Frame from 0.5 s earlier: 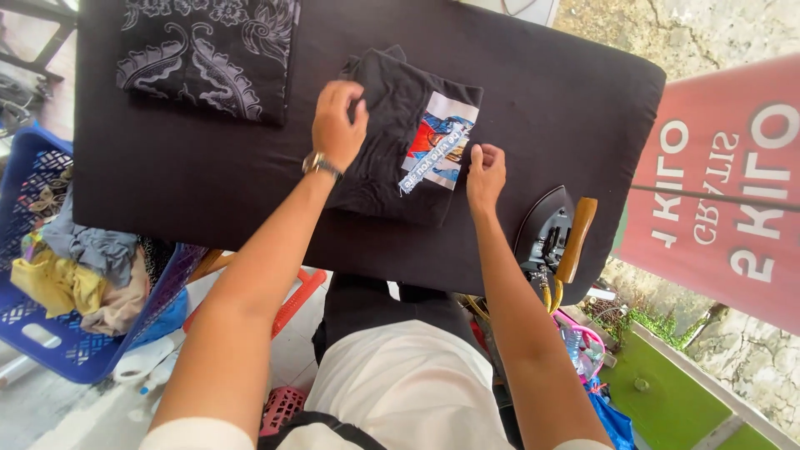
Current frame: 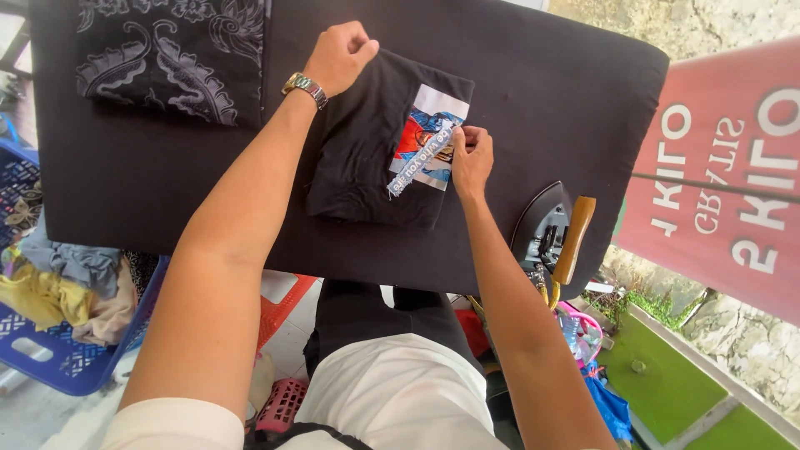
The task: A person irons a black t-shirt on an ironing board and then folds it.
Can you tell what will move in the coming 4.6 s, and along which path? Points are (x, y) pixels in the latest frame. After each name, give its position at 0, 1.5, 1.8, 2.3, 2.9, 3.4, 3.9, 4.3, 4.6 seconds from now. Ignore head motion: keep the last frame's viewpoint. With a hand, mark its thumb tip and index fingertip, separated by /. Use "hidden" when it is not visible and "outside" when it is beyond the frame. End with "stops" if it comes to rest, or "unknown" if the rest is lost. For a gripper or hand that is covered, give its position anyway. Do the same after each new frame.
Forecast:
black t-shirt with graphic print: (390, 140) (433, 157) (434, 160) (431, 158) (440, 155) (433, 158) stops
black iron with wooden handle: (549, 231) (549, 231) (549, 231) (549, 231) (549, 231) (549, 231) (511, 217) (433, 200) (460, 191)
left hand: (374, 42)/(363, 53) (385, 145)/(368, 132) (398, 230)/(390, 201) (396, 226)/(393, 232) (441, 159)/(454, 130) (442, 166)/(442, 131) (382, 188)/(368, 157) (373, 205)/(356, 208) (368, 207)/(357, 210)
right hand: (461, 127)/(461, 131) (489, 188)/(488, 195) (472, 221)/(472, 224) (475, 226)/(475, 229) (470, 162)/(492, 142) (567, 226)/(589, 224) (520, 222)/(527, 235) (414, 202)/(435, 209) (461, 184)/(467, 183)

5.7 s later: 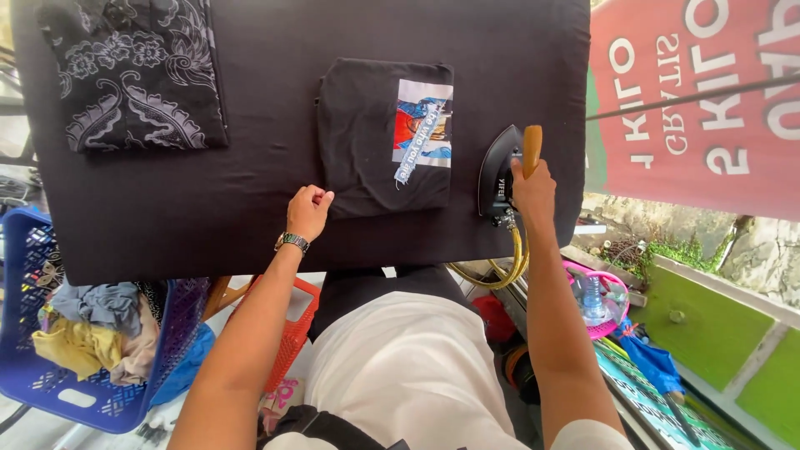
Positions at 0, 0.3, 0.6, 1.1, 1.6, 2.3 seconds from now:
black t-shirt with graphic print: (388, 138) (388, 138) (384, 127) (389, 119) (394, 145) (385, 159)
left hand: (332, 195)/(324, 198) (341, 186)/(339, 168) (362, 140)/(357, 131) (292, 111)/(326, 120) (340, 198)/(332, 203) (316, 142)/(309, 147)
right hand: (516, 161)/(529, 167) (452, 139)/(468, 131) (405, 112)/(410, 91) (376, 209)/(355, 178) (439, 194)/(451, 194) (444, 144)/(456, 144)

